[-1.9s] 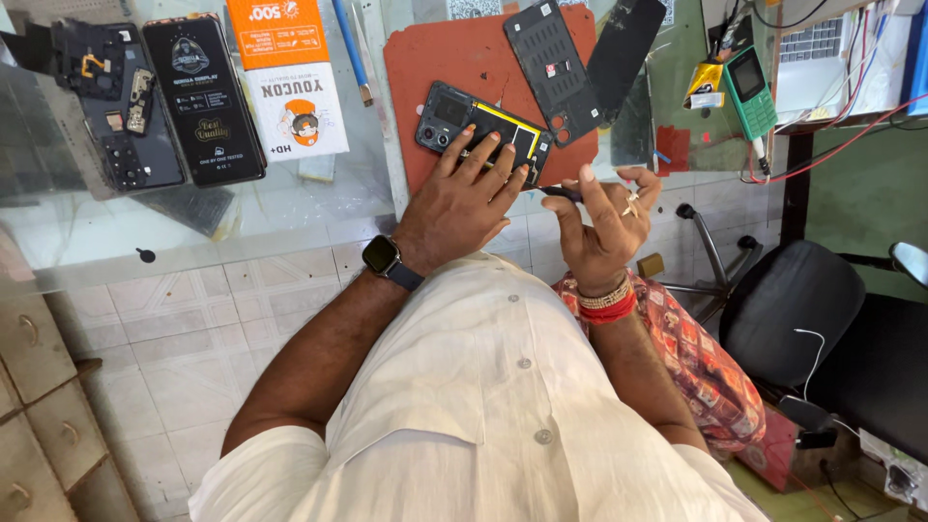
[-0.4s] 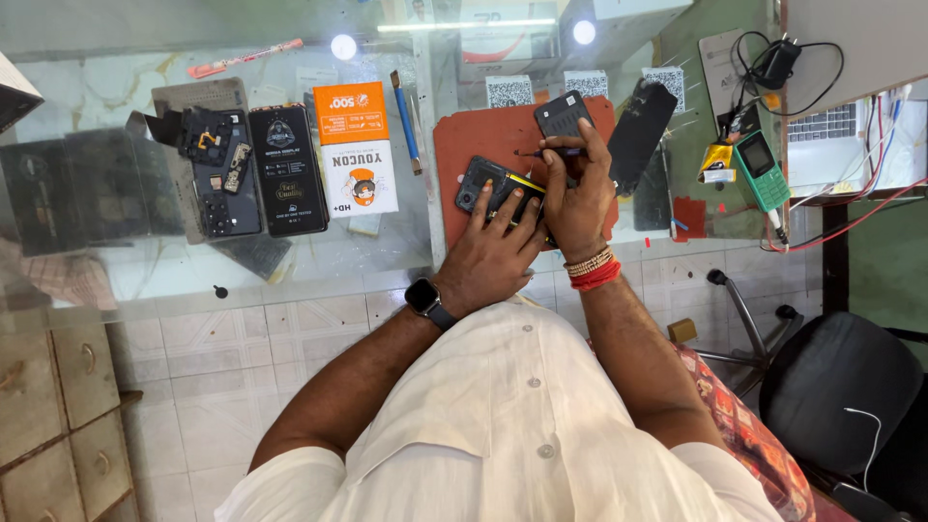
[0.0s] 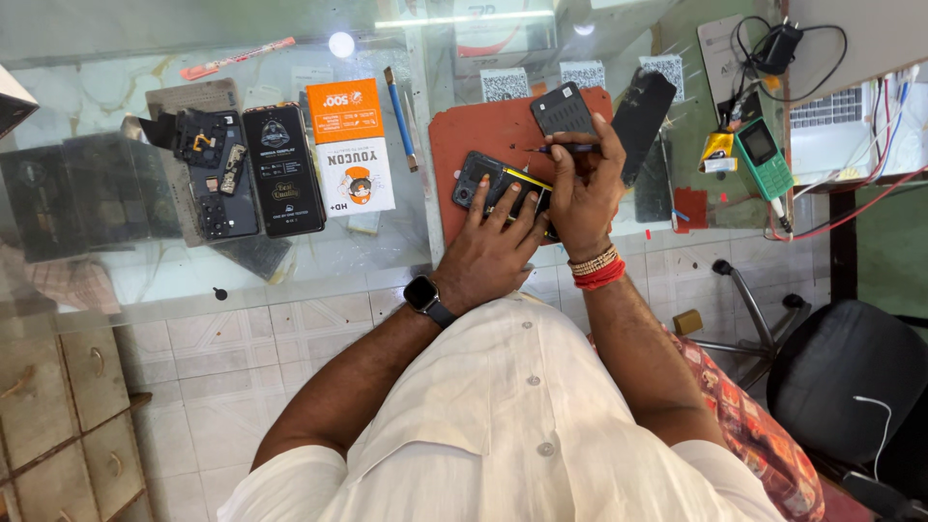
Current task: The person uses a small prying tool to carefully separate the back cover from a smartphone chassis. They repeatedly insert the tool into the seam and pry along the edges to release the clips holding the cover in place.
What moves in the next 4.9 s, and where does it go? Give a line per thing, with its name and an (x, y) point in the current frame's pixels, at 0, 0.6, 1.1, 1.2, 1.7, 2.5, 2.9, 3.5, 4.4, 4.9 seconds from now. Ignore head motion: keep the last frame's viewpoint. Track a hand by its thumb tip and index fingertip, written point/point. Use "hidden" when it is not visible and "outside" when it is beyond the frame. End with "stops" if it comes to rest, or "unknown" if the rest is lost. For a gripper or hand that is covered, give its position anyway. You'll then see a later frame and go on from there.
small dark precision screwdriver: (568, 148) (523, 149) (541, 145) (542, 148) (593, 193) (575, 212) (596, 221) (636, 208) (623, 211) (615, 214)
left hand: (530, 268)/(545, 215) (528, 274)/(545, 216) (528, 273)/(544, 216) (528, 271)/(545, 215) (531, 264)/(548, 216) (533, 263)/(554, 215) (535, 261)/(561, 212) (550, 260)/(570, 213) (552, 264)/(568, 214) (548, 267)/(567, 214)
right hand: (559, 142)/(597, 105) (524, 150)/(520, 142) (542, 148)/(543, 135) (544, 150)/(544, 138) (596, 198)/(594, 190) (580, 220)/(572, 205) (597, 209)/(591, 200) (628, 210)/(682, 190) (619, 212)/(661, 188) (608, 212)/(635, 195)

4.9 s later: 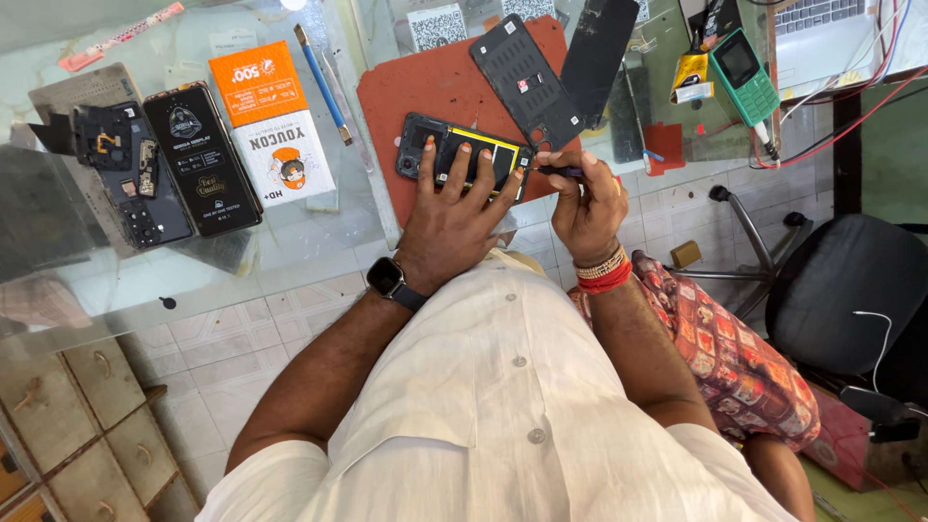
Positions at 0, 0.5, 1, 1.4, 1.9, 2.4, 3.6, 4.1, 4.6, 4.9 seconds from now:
small dark precision screwdriver: (566, 171) (550, 160) (548, 164) (542, 163) (540, 161) (543, 157) (517, 92) (526, 87) (546, 100) (496, 101)
right hand: (561, 167)/(583, 149) (546, 162)/(558, 131) (533, 169)/(546, 131) (539, 164)/(543, 131) (533, 162)/(536, 127) (534, 163)/(545, 117) (496, 88)/(539, 31) (499, 86)/(545, 29) (528, 100)/(577, 43) (480, 101)/(496, 101)

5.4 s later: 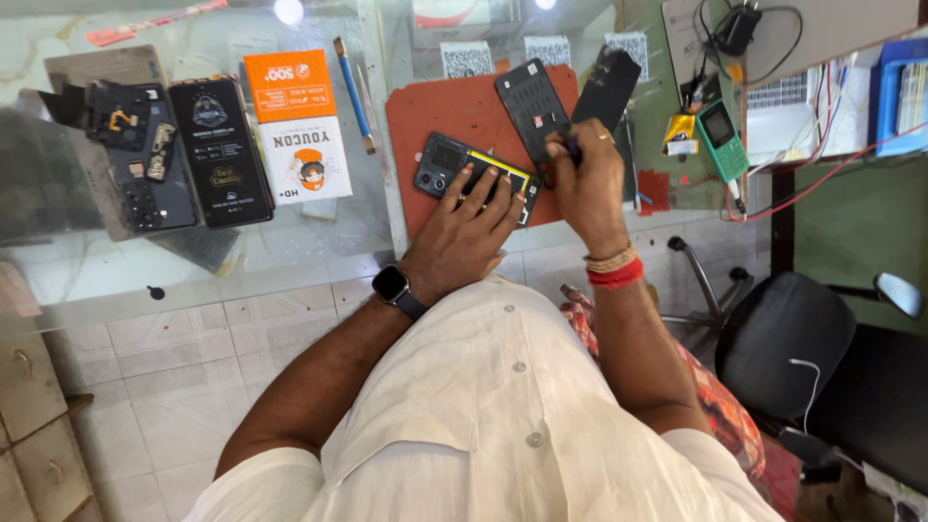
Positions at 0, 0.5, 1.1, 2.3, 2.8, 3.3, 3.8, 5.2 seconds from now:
small dark precision screwdriver: (568, 146) (553, 185) (540, 186) (595, 188) (588, 183) (587, 184) (569, 181) (559, 180)
right hand: (551, 146)/(558, 144) (540, 187)/(545, 181) (540, 189)/(537, 181) (585, 187)/(603, 169) (581, 188)/(630, 160) (578, 186)/(621, 156) (550, 184)/(571, 154) (555, 181)/(567, 148)

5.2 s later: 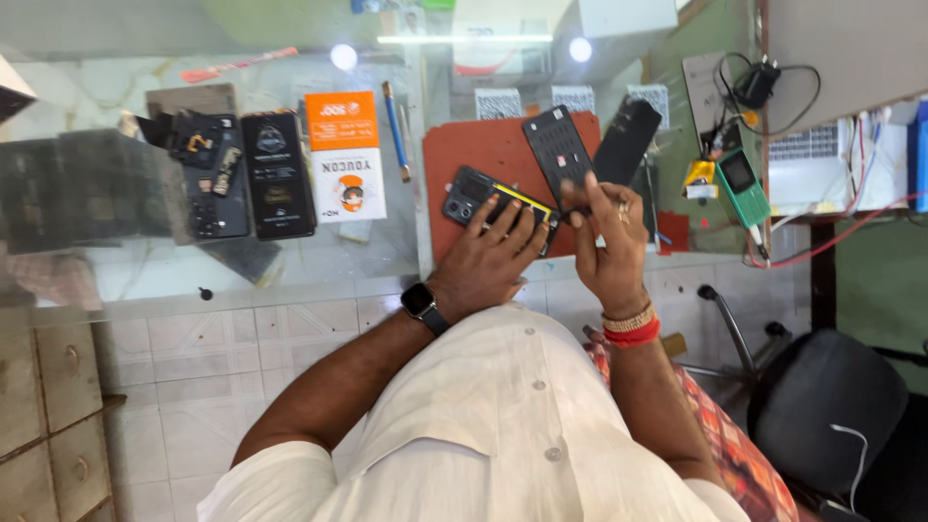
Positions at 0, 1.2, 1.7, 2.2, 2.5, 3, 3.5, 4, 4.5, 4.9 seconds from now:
small dark precision screwdriver: (576, 212) (583, 209) (595, 204) (584, 168) (558, 142) (547, 143) (572, 151) (551, 144) (546, 146) (561, 151)
right hand: (572, 213)/(583, 183) (573, 218)/(592, 186) (575, 208)/(611, 178) (564, 176)/(615, 136) (539, 152)/(583, 107) (533, 153)/(567, 111) (553, 160)/(598, 119) (536, 152)/(573, 112) (535, 154)/(572, 111) (546, 159)/(588, 114)

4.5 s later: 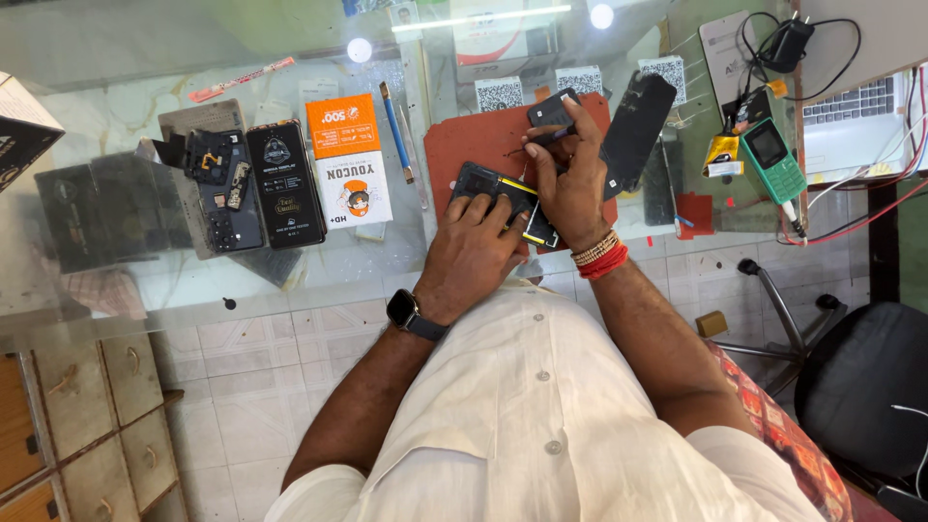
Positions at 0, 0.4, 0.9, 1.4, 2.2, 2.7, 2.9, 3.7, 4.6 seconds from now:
small dark precision screwdriver: (547, 138) (562, 142) (518, 151) (605, 179) (590, 211) (587, 211) (592, 208) (641, 216) (625, 215)
left hand: (521, 258)/(521, 218) (519, 266)/(520, 219) (514, 273)/(518, 221) (545, 284)/(551, 224) (555, 275)/(561, 219) (551, 279)/(558, 216) (554, 277)/(559, 212) (551, 264)/(569, 207) (553, 267)/(570, 209)
right hand: (536, 146)/(571, 100) (547, 151)/(587, 102) (506, 157)/(519, 156) (586, 175)/(595, 174) (578, 210)/(585, 202) (577, 211)/(582, 205) (575, 212)/(580, 205) (624, 217)/(673, 196) (620, 217)/(664, 195)

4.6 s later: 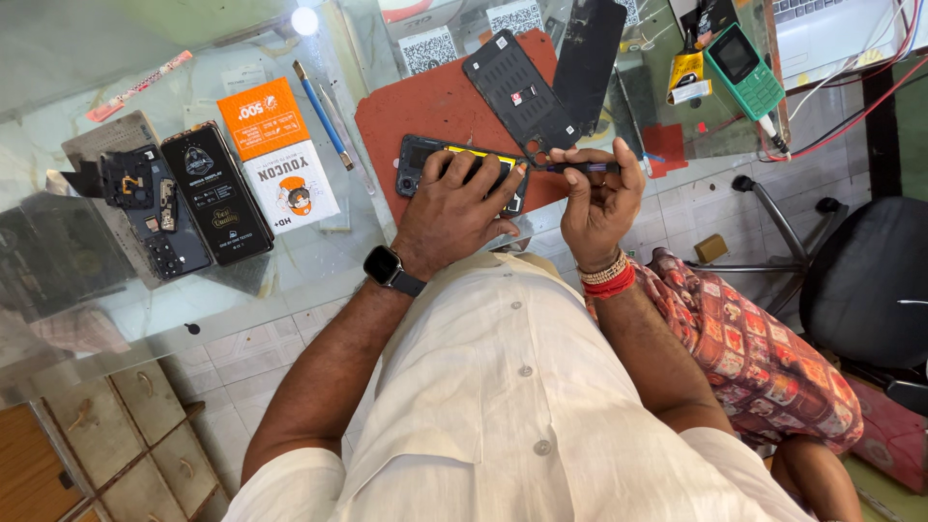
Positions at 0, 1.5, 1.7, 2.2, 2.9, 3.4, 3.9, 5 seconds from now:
small dark precision screwdriver: (580, 167) (537, 154) (537, 153) (549, 154) (555, 156) (576, 152) (586, 149) (571, 161)
right hand: (576, 169)/(617, 138) (530, 154)/(537, 117) (528, 153)/(536, 116) (544, 153)/(558, 119) (547, 156)/(566, 121) (571, 153)/(609, 116) (578, 153)/(620, 115) (566, 160)/(599, 128)

